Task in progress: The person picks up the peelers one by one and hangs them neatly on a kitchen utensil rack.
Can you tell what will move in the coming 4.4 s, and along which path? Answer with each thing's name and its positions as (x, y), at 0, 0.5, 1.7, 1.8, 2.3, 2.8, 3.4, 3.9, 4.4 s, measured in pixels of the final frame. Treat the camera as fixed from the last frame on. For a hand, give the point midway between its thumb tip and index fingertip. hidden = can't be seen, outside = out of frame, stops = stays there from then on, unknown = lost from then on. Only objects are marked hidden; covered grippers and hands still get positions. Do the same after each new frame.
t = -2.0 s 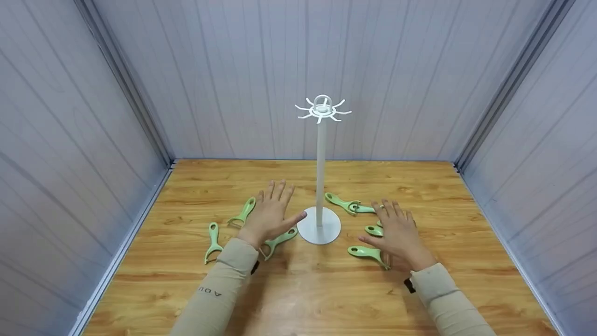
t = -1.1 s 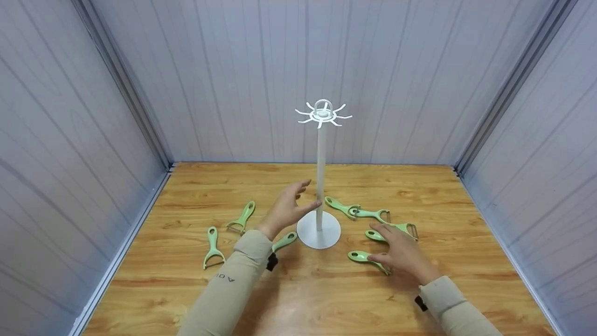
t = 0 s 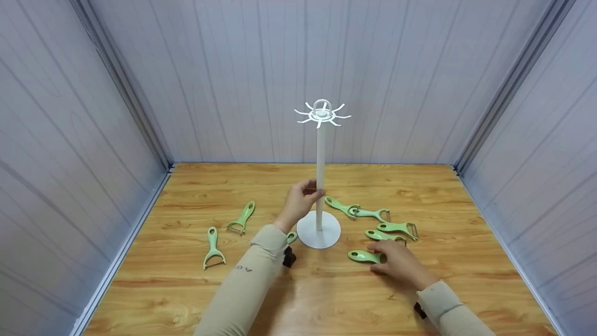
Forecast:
green Y-shaped peeler: (369, 258) (367, 258) (366, 230) (365, 226) (363, 213) (362, 199) (360, 181) (359, 165) (356, 150)
right hand: (364, 256) (363, 257) (361, 230) (361, 227) (358, 214) (357, 200) (355, 182) (355, 166) (351, 151)

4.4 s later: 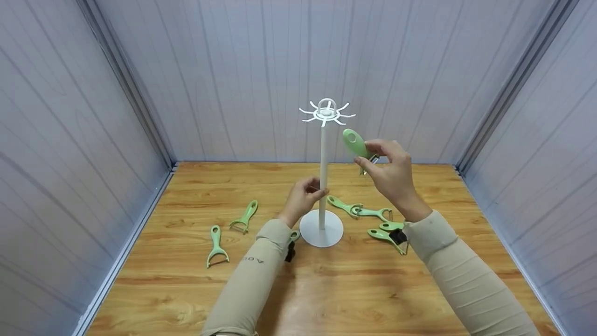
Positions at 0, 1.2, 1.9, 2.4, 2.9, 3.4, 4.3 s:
green Y-shaped peeler: (360, 149) (347, 139) (344, 144) (337, 144) stops
right hand: (356, 150) (341, 141) (337, 150) (348, 153) (363, 161) (372, 171) (381, 192)

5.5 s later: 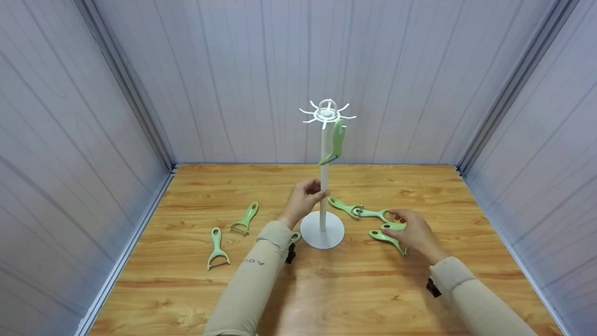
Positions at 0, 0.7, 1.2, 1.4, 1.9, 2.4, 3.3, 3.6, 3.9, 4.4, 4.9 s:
green Y-shaped peeler: (388, 238) (388, 238) (387, 238) (387, 237) (388, 238) (389, 238) (386, 213) (385, 206) (382, 201) (374, 189) (369, 183)
right hand: (382, 220) (380, 232) (381, 237) (382, 237) (386, 237) (385, 238) (381, 212) (379, 206) (377, 202) (369, 191) (365, 186)

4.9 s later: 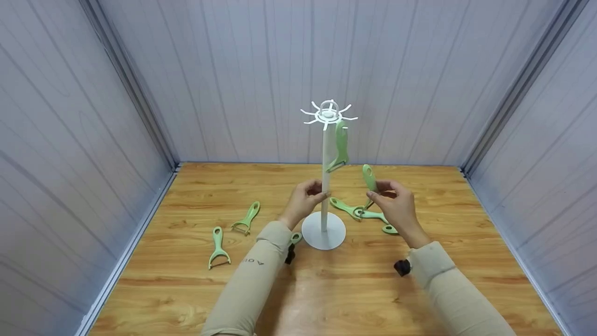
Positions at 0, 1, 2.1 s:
green Y-shaped peeler: (370, 185) (365, 160) (361, 136)
right hand: (367, 187) (361, 164) (356, 138)

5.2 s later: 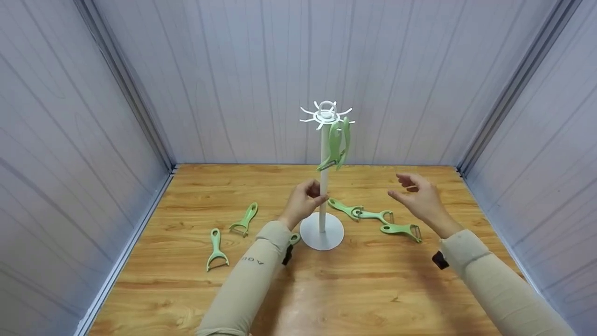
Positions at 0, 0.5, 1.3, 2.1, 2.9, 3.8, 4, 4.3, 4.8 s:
green Y-shaped peeler: (401, 229) (401, 229) (401, 229) (400, 229) (399, 233) (395, 221) (394, 220) (391, 213) (384, 206)
right hand: (389, 181) (393, 193) (393, 213) (392, 224) (391, 232) (391, 217) (390, 215) (387, 210) (379, 202)

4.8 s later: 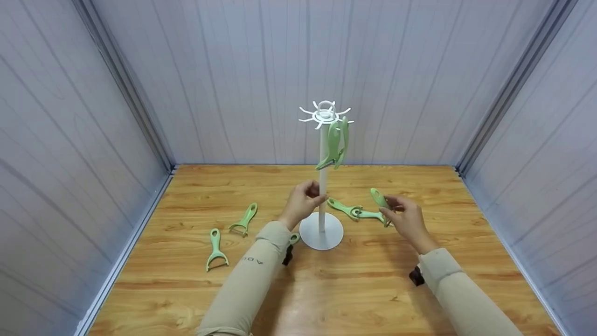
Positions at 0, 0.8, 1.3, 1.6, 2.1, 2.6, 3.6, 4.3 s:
green Y-shaped peeler: (383, 204) (374, 187) (372, 173) (372, 163) (370, 148) (369, 134) (358, 122) (352, 131)
right hand: (378, 201) (370, 183) (367, 169) (367, 159) (365, 144) (365, 130) (353, 116) (345, 126)

